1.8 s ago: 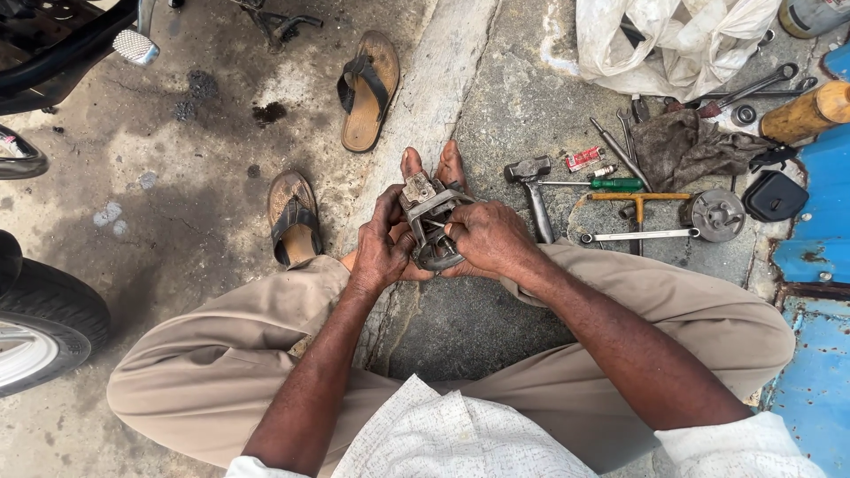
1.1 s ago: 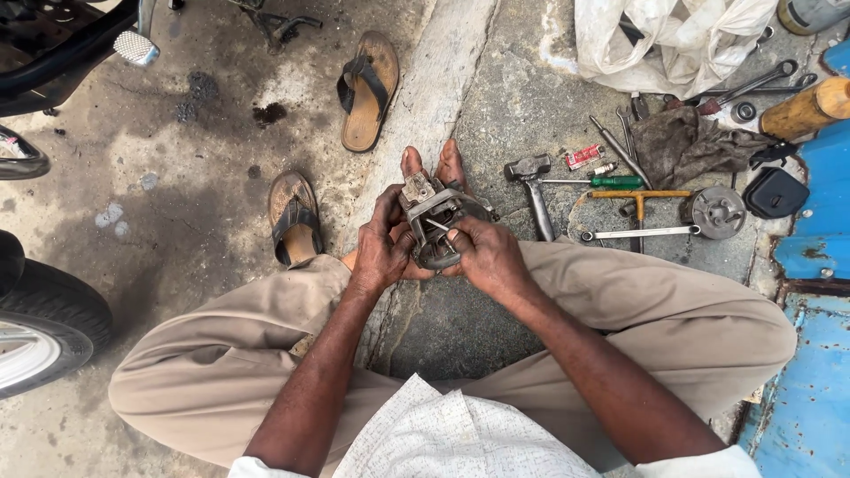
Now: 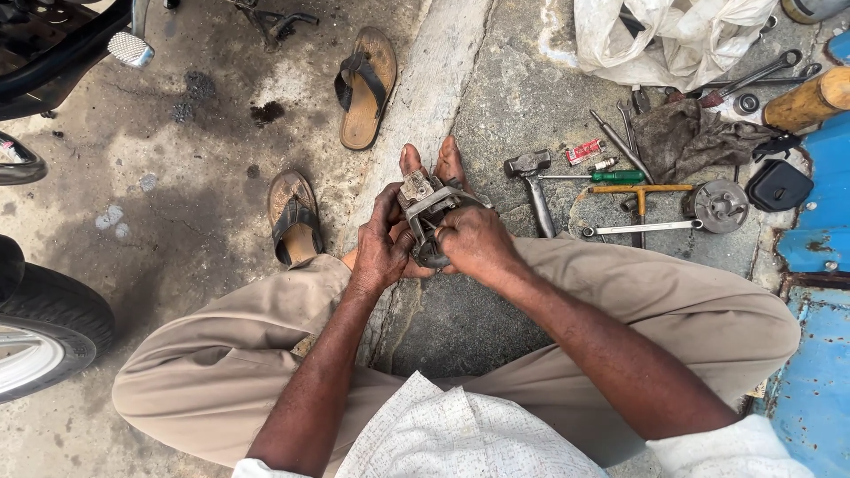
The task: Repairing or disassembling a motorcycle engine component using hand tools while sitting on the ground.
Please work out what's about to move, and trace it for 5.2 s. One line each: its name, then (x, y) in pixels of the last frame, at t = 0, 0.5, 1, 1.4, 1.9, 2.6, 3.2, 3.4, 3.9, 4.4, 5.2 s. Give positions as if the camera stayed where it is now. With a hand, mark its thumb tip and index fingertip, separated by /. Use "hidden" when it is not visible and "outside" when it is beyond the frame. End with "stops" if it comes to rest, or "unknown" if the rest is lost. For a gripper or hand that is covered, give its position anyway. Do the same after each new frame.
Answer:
grey metal engine cylinder head: (433, 218) (437, 222) (432, 220) (440, 216) (432, 220) (441, 216) (439, 216) (432, 220) (430, 235) (431, 239) (437, 238)
thin steel Allen key: (433, 224) (440, 229) (438, 224) (424, 233) (438, 225) (424, 232) (436, 243) (459, 227) hidden hidden hidden
left hand: (416, 232)/(400, 184) (415, 233)/(399, 186) (415, 231)/(399, 184) (417, 230)/(399, 184) (416, 232)/(400, 185) (418, 229)/(399, 182) (413, 231)/(394, 183) (412, 232)/(396, 183) (402, 236)/(393, 185) (394, 222)/(387, 195) (396, 217)/(399, 222)
right hand: (444, 231)/(442, 241) (451, 236)/(448, 243) (449, 228)/(456, 228) (425, 243)/(419, 249) (451, 231)/(453, 227) (425, 248)/(418, 255) (433, 262)/(431, 252) (451, 253)/(461, 214) (401, 181)/(395, 174) (407, 202)/(392, 199) (409, 211)/(401, 209)

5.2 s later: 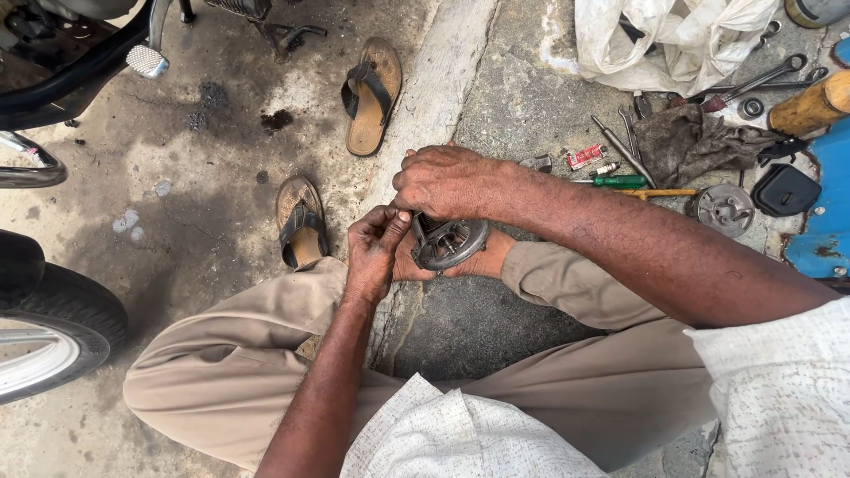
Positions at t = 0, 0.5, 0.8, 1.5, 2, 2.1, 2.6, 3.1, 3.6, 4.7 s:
left hand: (404, 216)/(406, 222) (396, 214)/(404, 217) (395, 212)/(402, 218) (394, 209)/(401, 211) (392, 213)/(398, 211) (394, 213)/(399, 213) (394, 213)/(399, 217) (394, 211)/(400, 224) (397, 209)/(406, 220) (440, 245)/(406, 197)
right hand: (416, 211)/(409, 209) (423, 208)/(404, 205) (412, 208)/(409, 204) (409, 208)/(404, 203) (416, 208)/(402, 203) (416, 209)/(403, 203) (417, 212)/(401, 201) (418, 213)/(403, 205) (421, 210)/(413, 203) (416, 192)/(427, 181)

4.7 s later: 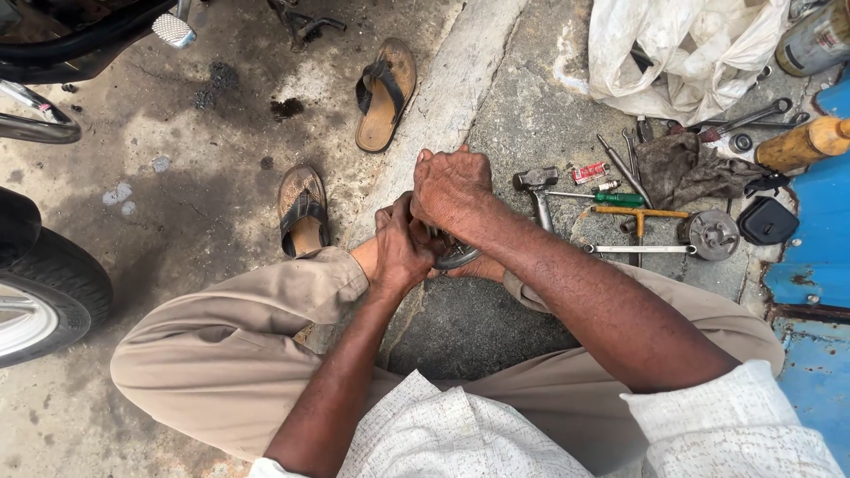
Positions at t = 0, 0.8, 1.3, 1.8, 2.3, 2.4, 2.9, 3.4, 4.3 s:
grey metal engine cylinder head: (449, 248) (458, 231) (463, 212) (446, 199) (447, 216) stops
thin steel Allen key: hidden (483, 202) (483, 198) (484, 193) (496, 230) (499, 228) (494, 236) (493, 232) (498, 245)
left hand: (444, 243)/(414, 193) (455, 212)/(483, 179) (490, 248)/(455, 169) (472, 235)/(453, 198) (445, 260)/(459, 228) (446, 258)/(458, 228) (445, 261)/(460, 230) (444, 267)/(462, 230) (450, 263)/(463, 231)
right hand: (426, 189)/(437, 180) (497, 205)/(500, 212) (493, 199)/(498, 214) (498, 204)/(491, 187) (520, 240)/(504, 222) (526, 239)/(506, 223) (520, 251)/(497, 228) (508, 253)/(498, 234) (502, 249)/(508, 256)

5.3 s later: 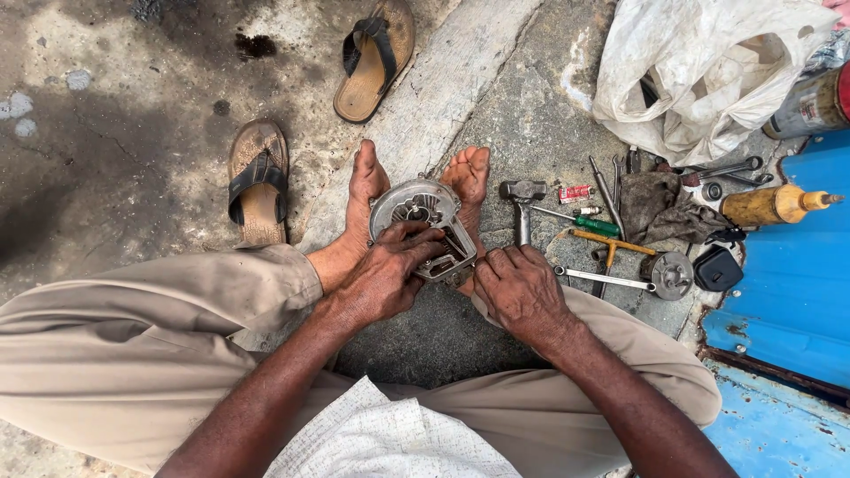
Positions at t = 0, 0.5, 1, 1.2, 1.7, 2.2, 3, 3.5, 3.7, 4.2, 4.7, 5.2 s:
left hand: (419, 282)/(444, 249) (423, 283)/(445, 249) (416, 283)/(445, 241) (416, 278)/(440, 230) (417, 281)/(440, 234) (418, 281)/(439, 233) (417, 281)/(437, 233) (422, 277)/(439, 232) (420, 279)/(437, 234) (421, 278)/(439, 231) stops
right hand: (478, 285)/(482, 268) (487, 287)/(487, 272) (467, 271)/(468, 282) (473, 264)/(466, 275) (479, 279)/(484, 270) (484, 281)/(490, 274) (479, 276)/(483, 264) (476, 258)/(470, 271) (476, 263)/(468, 273) (484, 267)/(487, 259) (493, 282)/(481, 258) (485, 278)/(478, 260)

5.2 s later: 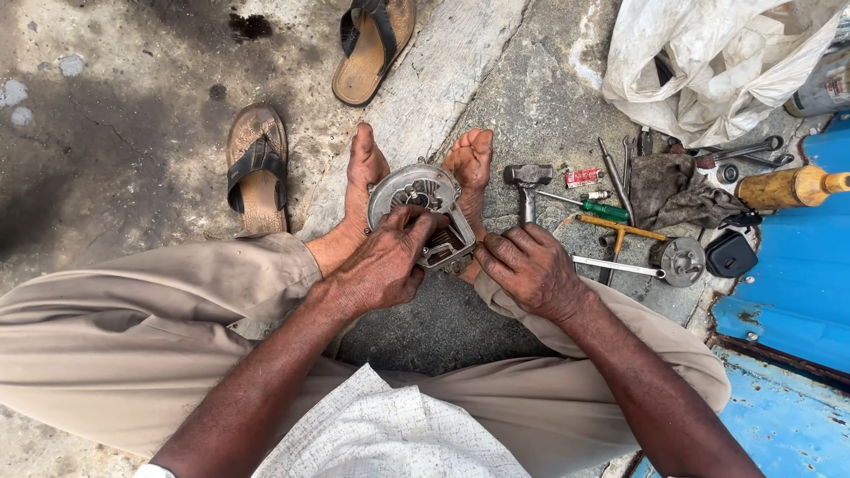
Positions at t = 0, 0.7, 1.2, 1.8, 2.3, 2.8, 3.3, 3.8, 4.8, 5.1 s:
thin steel Allen key: (473, 248) (471, 256) (486, 241) (471, 256) (470, 256) (464, 258) (463, 265) (457, 269) (473, 259) (472, 260)
left hand: (414, 269)/(443, 217) (417, 268)/(438, 207) (416, 270)/(428, 192) (421, 274)/(442, 200) (423, 279)/(441, 200) (421, 275)/(443, 200) (417, 282)/(441, 206) (416, 278)/(448, 208) (418, 276)/(434, 195) (419, 274)/(433, 192)
right hand: (488, 269)/(481, 250) (476, 261)/(474, 253) (483, 246)/(486, 233) (477, 261)/(481, 256) (473, 262)/(479, 273) (474, 258)/(460, 267) (461, 270)/(459, 274) (467, 266)/(460, 269) (490, 266)/(481, 252) (499, 270)/(480, 253)

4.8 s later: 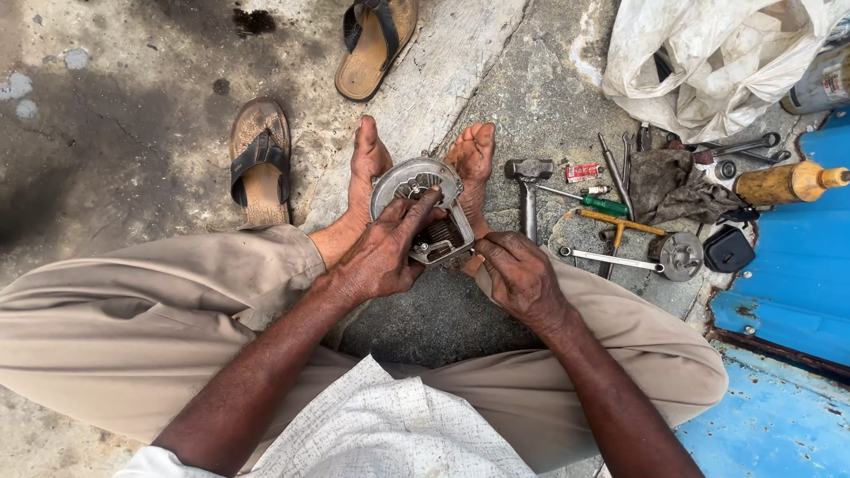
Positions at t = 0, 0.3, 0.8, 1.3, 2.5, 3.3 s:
left hand: (418, 267)/(433, 185) (418, 265)/(432, 183) (416, 267)/(430, 184) (416, 267)/(430, 185) (419, 272)/(444, 195) (461, 262)/(450, 203)

